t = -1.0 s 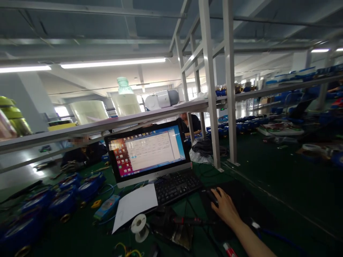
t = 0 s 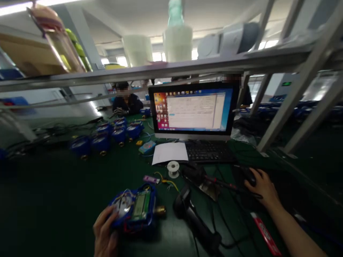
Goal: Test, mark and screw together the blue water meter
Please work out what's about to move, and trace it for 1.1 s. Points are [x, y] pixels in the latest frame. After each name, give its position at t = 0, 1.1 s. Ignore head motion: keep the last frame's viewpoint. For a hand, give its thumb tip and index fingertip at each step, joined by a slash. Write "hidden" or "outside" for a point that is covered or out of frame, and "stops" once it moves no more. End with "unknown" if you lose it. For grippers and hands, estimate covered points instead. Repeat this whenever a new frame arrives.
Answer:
blue water meter: [137, 208] [141, 196]
left hand: [111, 228]/[116, 215] [152, 178]/[154, 176]

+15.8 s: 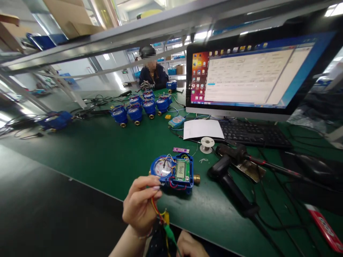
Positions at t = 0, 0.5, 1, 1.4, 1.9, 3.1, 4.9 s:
blue water meter: [174, 173] [174, 173] [174, 172] [176, 175] [178, 174] [174, 169] [212, 202]
yellow-green test cable with clips: [167, 221] [181, 139] [192, 161] stops
red lighter: [325, 228] [325, 228] [325, 228] hidden hidden [331, 216] [238, 195]
left hand: [159, 186]/[158, 189] [165, 126]/[164, 125] [160, 160]/[158, 163] [168, 163]/[169, 165] [171, 163]/[173, 165] [160, 157]/[163, 153] [201, 168]/[209, 171]

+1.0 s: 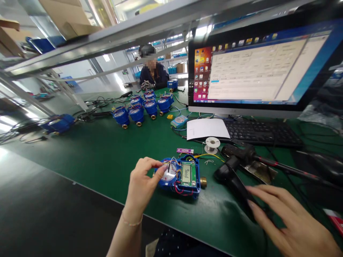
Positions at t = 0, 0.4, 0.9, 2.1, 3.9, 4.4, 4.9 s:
blue water meter: [179, 176] [182, 179] [183, 178] [179, 172] [221, 208] stops
red lighter: [335, 220] hidden hidden outside [253, 205] [251, 207] [253, 208]
left hand: [164, 165]/[161, 167] [172, 167]/[174, 169] [175, 166]/[177, 168] [164, 160]/[167, 155] [207, 171]/[216, 174] stops

